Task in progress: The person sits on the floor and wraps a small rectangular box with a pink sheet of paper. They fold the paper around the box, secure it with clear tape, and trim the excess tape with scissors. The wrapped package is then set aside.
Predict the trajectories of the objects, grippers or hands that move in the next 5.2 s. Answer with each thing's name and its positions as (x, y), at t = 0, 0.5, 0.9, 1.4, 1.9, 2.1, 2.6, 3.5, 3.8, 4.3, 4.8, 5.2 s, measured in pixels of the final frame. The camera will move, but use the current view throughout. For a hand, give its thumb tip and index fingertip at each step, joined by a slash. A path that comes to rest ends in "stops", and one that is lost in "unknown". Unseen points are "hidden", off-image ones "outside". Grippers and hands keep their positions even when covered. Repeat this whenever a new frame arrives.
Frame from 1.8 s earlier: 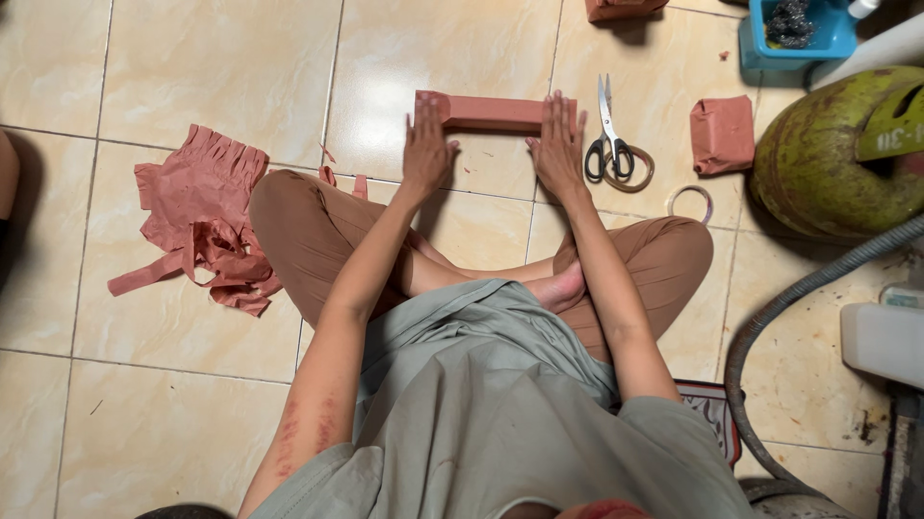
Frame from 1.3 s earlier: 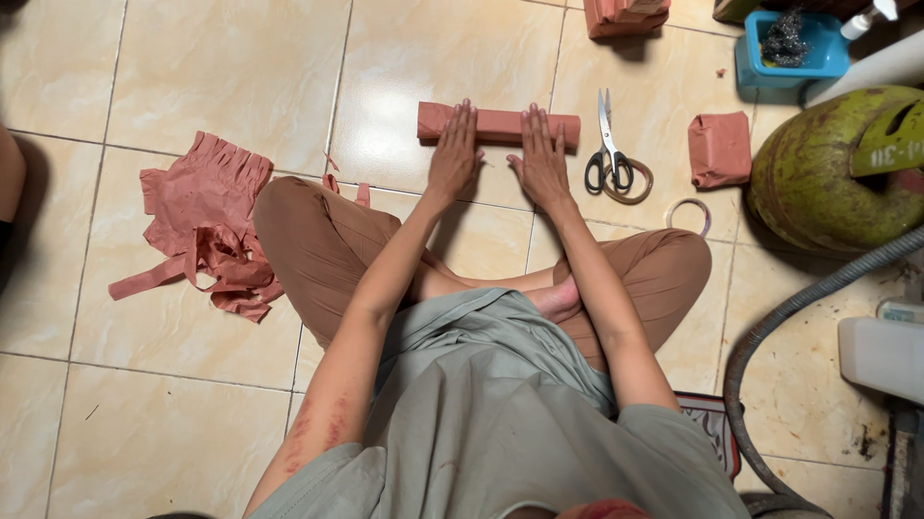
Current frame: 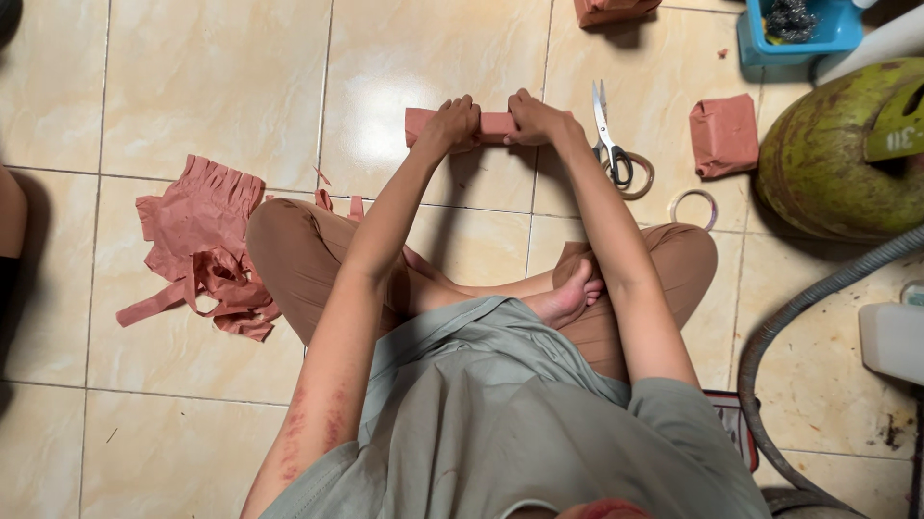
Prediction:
long box wrapped in pink paper: (491, 128) (488, 130) (491, 146) (488, 154) (483, 156) (481, 159) (483, 161) stops
tan roll of clear tape: (630, 174) (630, 174) (630, 174) (630, 174) (630, 174) (630, 174) (630, 174) (630, 174) (630, 174) (630, 174) (633, 178) (691, 163)
left hand: (475, 145)/(472, 118) (464, 147)/(473, 112) (462, 158)/(474, 134) (461, 167)/(473, 143) (461, 172)/(468, 143) (452, 174)/(466, 144) (459, 182)/(469, 148) (453, 185)/(474, 153) (453, 185)/(476, 155) (455, 184)/(477, 154) (456, 185)/(477, 153) (477, 187)/(476, 157)
right hand: (506, 142)/(514, 112) (509, 151)/(512, 119) (508, 163)/(515, 135) (511, 167)/(508, 148) (515, 168)/(491, 139) (513, 173)/(489, 142) (514, 178)/(492, 146) (710, 190)/(709, 186) (728, 158)/(733, 156) (660, 212)/(697, 202) (647, 178)/(662, 168) (713, 153)/(723, 151)

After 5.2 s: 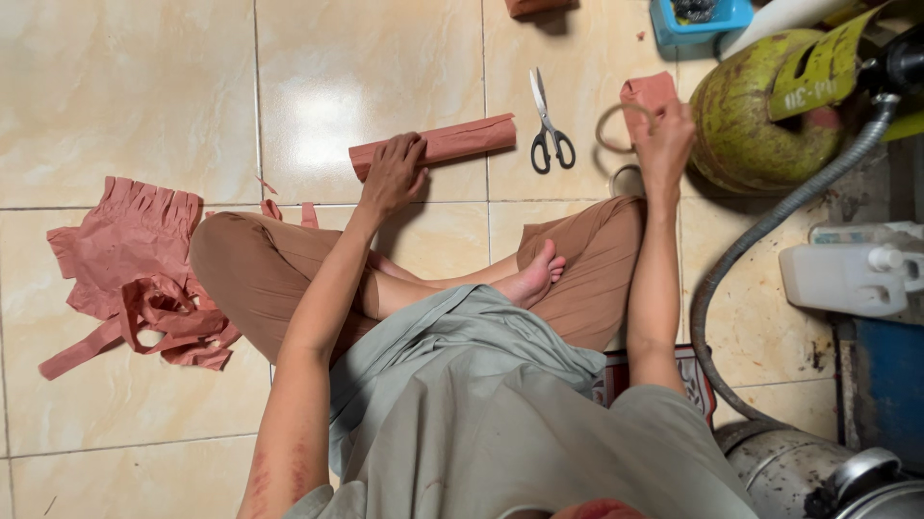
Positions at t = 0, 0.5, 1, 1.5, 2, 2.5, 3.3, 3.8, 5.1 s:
tan roll of clear tape: (624, 128) (455, 120) (438, 130) (425, 135) (420, 145) (416, 145) (406, 130) (411, 143) (410, 147)
left hand: (425, 170)/(421, 140) (432, 157)/(416, 134) (425, 149)/(414, 136) (415, 142)/(403, 126) (406, 142)/(409, 139) (405, 140)/(409, 141) (401, 128)/(410, 144) (403, 140)/(409, 141) (402, 147)/(412, 143)
right hand: (642, 118)/(651, 115) (470, 116)/(474, 106) (457, 125)/(458, 112) (446, 140)/(448, 127) (424, 162)/(423, 127) (425, 164)/(419, 129) (430, 154)/(422, 117) (428, 155)/(419, 130) (429, 154)/(428, 136)

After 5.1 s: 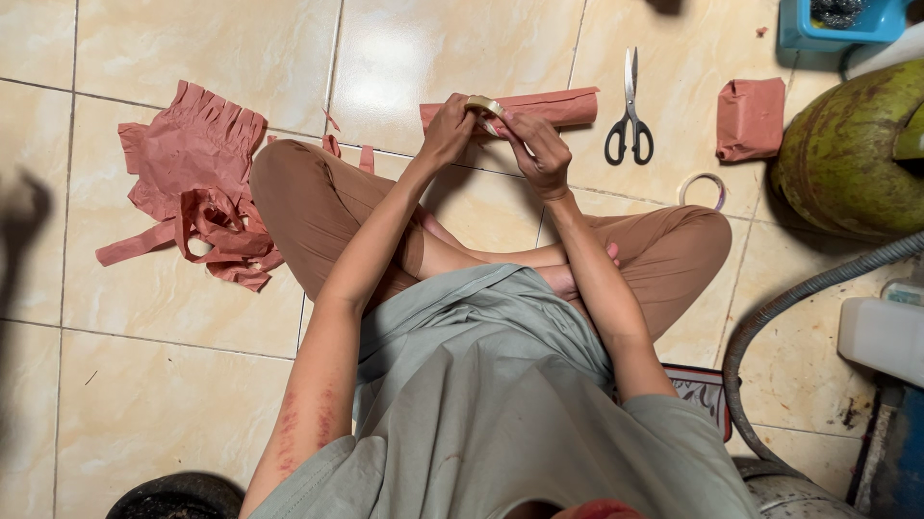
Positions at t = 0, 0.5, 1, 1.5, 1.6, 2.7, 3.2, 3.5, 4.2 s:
tan roll of clear tape: (485, 117) (484, 117) (482, 119) (494, 121) (522, 109) (504, 128) (501, 138) stops
left hand: (472, 110)/(483, 107) (473, 110)/(483, 106) (471, 107)/(484, 103) (485, 110)/(486, 97) (494, 108)/(483, 101) (495, 125)/(495, 107) (493, 128)/(501, 104) stops
right hand: (504, 128)/(508, 110) (500, 132)/(513, 127) (493, 140)/(504, 133) (489, 139)/(506, 124) (501, 126)/(527, 111) (515, 128)/(528, 112) (506, 142)/(515, 123) (505, 142)/(519, 134) (507, 140)/(523, 137)

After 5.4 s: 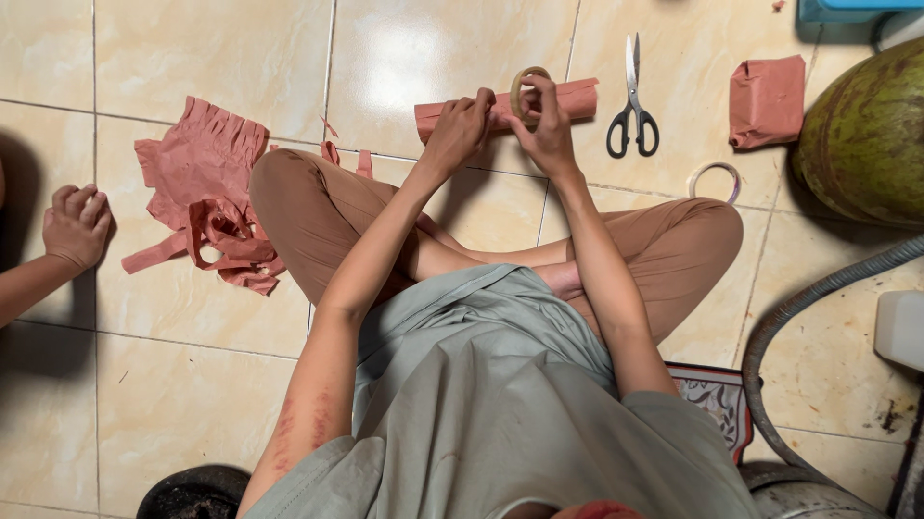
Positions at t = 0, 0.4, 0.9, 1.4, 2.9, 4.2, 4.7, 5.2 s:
tan roll of clear tape: (531, 97) (529, 96) (530, 101) (518, 104) (520, 70) (483, 86) stops
left hand: (496, 113)/(488, 102) (496, 112)/(492, 100) (490, 113)/(488, 110) (492, 105)/(483, 106) (469, 96)/(460, 99) (438, 106)/(430, 110) stops
right hand: (504, 117)/(527, 79) (505, 117)/(516, 79) (502, 122)/(510, 79) (505, 127)/(519, 104) (521, 54)/(539, 64) (476, 76)/(503, 83) (469, 79)/(494, 85) (465, 82)/(490, 87)

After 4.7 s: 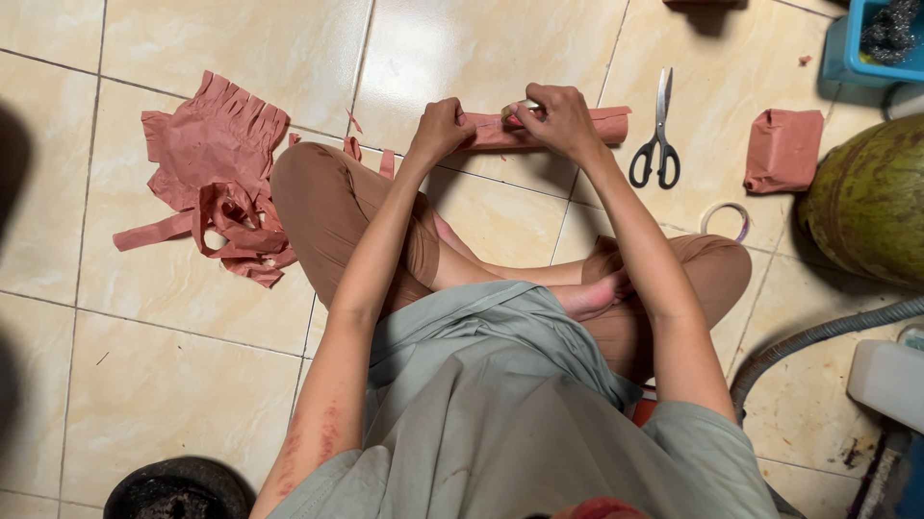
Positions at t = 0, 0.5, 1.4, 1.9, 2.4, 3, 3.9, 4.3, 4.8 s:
tan roll of clear tape: (527, 114) (524, 114) (526, 114) (528, 115) (528, 115) (528, 117) (526, 117) (518, 114) (549, 114)
left hand: (467, 123)/(457, 124) (470, 127)/(459, 126) (495, 124)/(446, 114) (477, 122)/(436, 114) (470, 115)/(437, 118) (477, 124)/(466, 132) (501, 118)/(495, 108) (489, 127)/(491, 106) (503, 124)/(488, 103)
right hand: (518, 103)/(540, 112) (513, 105)/(536, 113) (513, 104)/(535, 113) (511, 108)/(535, 117) (510, 109)/(537, 117) (509, 112)/(532, 119) (511, 113)/(532, 118) (528, 104)/(533, 122) (548, 103)/(571, 127)

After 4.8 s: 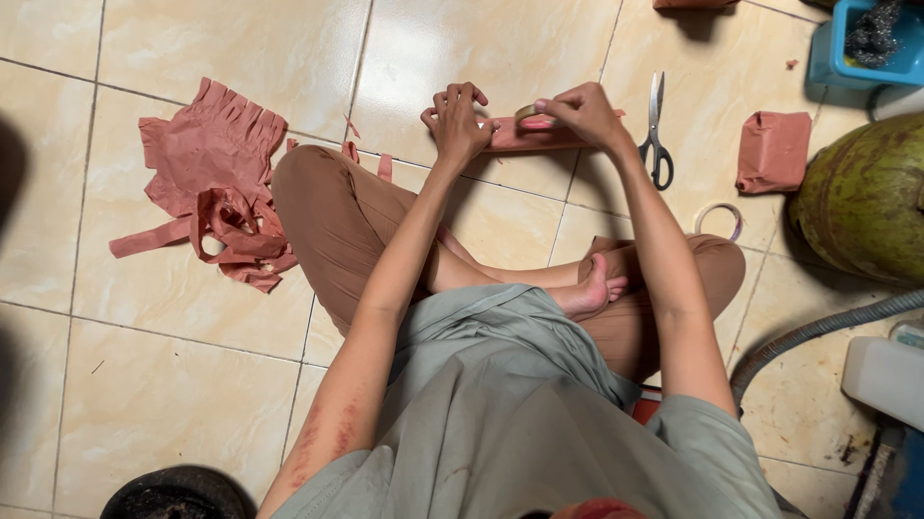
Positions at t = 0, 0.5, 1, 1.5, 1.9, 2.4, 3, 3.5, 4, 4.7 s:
tan roll of clear tape: (540, 115) (591, 114) (601, 117) (600, 117) (598, 118) (597, 126) stops
left hand: (496, 127)/(480, 106) (498, 127)/(484, 111) (495, 127)/(487, 114) (494, 125)/(492, 121) (491, 124)/(490, 122) (508, 139)/(522, 123) (511, 155)/(527, 121) (484, 160)/(476, 129) (537, 166)/(543, 130) (536, 160)/(555, 124)
right hand: (539, 105)/(561, 129) (578, 107)/(604, 120) (586, 115)/(605, 123) (585, 114)/(600, 110) (579, 114)/(593, 108) (579, 123)/(571, 130) (566, 126)/(567, 134) (569, 129)/(569, 136) (557, 125)/(565, 132) (589, 130)/(598, 129)

